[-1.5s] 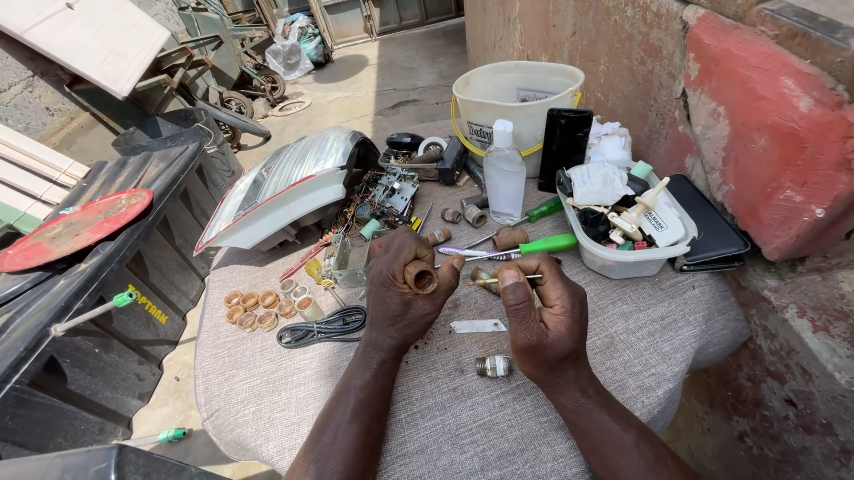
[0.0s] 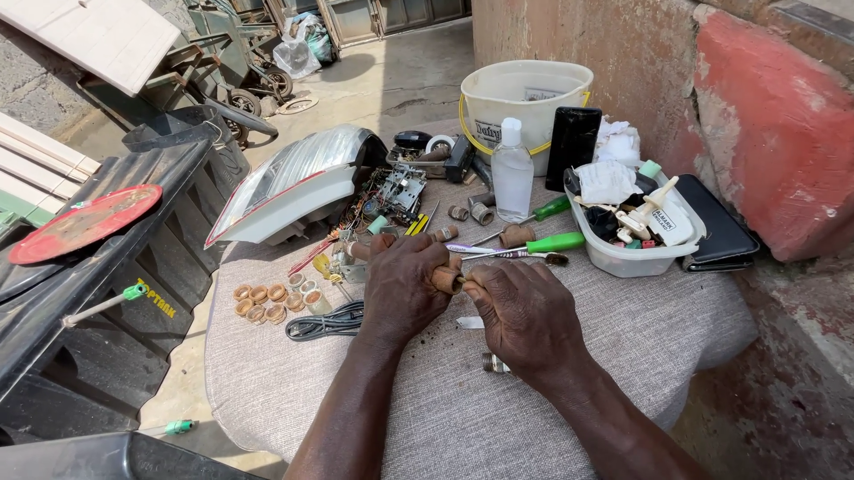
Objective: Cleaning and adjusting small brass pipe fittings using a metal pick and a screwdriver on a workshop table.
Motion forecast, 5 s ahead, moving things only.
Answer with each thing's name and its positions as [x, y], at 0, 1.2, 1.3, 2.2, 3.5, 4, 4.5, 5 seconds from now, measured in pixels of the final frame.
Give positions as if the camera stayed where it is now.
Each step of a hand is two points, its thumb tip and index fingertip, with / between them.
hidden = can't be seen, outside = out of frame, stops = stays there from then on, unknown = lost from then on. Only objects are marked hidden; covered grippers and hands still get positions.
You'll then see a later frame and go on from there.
rusty brown pipe with fitting: [411, 267] [413, 266] [412, 266] [382, 257] [427, 295] [404, 305] [414, 290] [417, 323]
thin brass metal pick: [480, 283] [488, 282] [489, 284] [483, 333] stops
long screwdriver with bright green handle: [528, 247] [528, 247] [528, 247] [523, 248] [573, 314] [544, 349] [570, 308] [555, 349]
left hand: [468, 257]/[442, 274] [473, 266]/[448, 266] [478, 269]/[449, 266] [428, 235]/[415, 254] [477, 316]/[463, 304] [464, 303]/[440, 305] [466, 315]/[459, 291] [464, 331]/[456, 335]
right hand: [468, 285]/[469, 275] [480, 280]/[474, 284] [484, 278]/[471, 295] [537, 248]/[528, 242] [583, 322]/[559, 301] [554, 335]/[554, 375] [566, 314]/[600, 313] [556, 341]/[586, 361]

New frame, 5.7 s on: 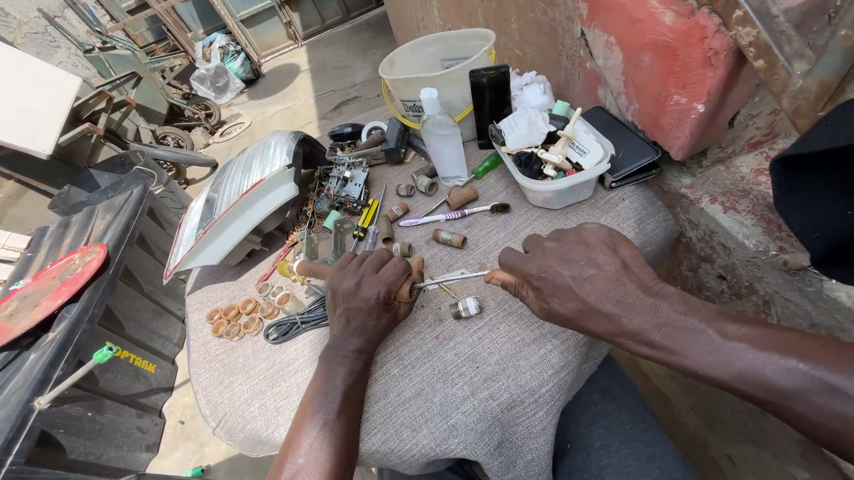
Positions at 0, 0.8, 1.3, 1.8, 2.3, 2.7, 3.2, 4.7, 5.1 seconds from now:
rusty brown pipe with fitting: [360, 277] [375, 284] [376, 290] [344, 277] [335, 277] [334, 288] [364, 309] [384, 294] [384, 297]
long screwdriver with bright green handle: [494, 273] [501, 267] [500, 294] [489, 271] [508, 261] [510, 264] [506, 264] [490, 317] [490, 331]
left hand: [417, 270]/[402, 279] [425, 272]/[418, 273] [420, 288]/[415, 294] [386, 246]/[374, 264] [398, 290]/[410, 278] [397, 310]/[403, 294] [399, 312]/[404, 295] [394, 315]/[418, 306] [419, 307]/[415, 319]
right hand: [486, 272]/[521, 272] [493, 267]/[527, 267] [500, 287]/[532, 306] [495, 267]/[520, 296] [513, 261]/[533, 281] [513, 262]/[534, 282] [511, 269]/[519, 266] [540, 336]/[499, 318] [512, 333]/[492, 329]

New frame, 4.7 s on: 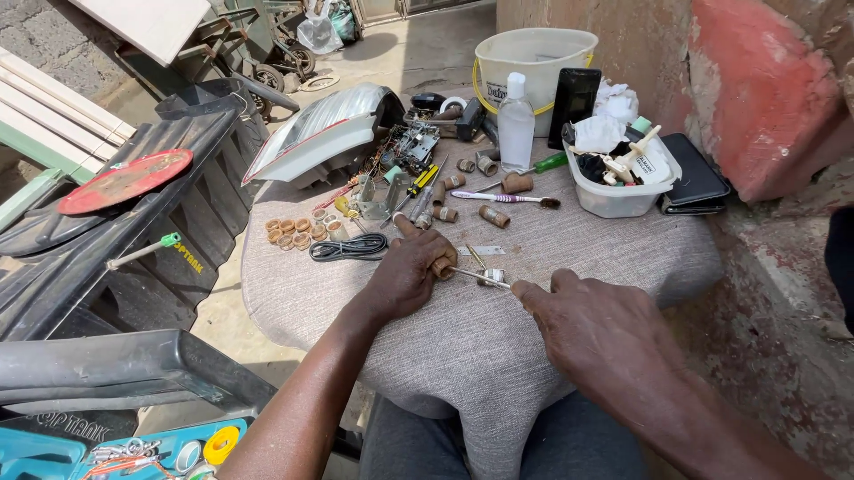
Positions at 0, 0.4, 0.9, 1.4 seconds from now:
rusty brown pipe with fitting: [424, 245] [424, 248] [423, 248] [403, 237]
long screwdriver with bright green handle: [514, 288] [510, 298] [510, 315] [508, 303]
left hand: [428, 267]/[452, 265] [452, 267]/[445, 275] [400, 242]/[403, 219] [402, 214]/[407, 235]
right hand: [555, 317]/[522, 292] [530, 303]/[512, 300] [527, 314]/[509, 320] [529, 326]/[504, 297]

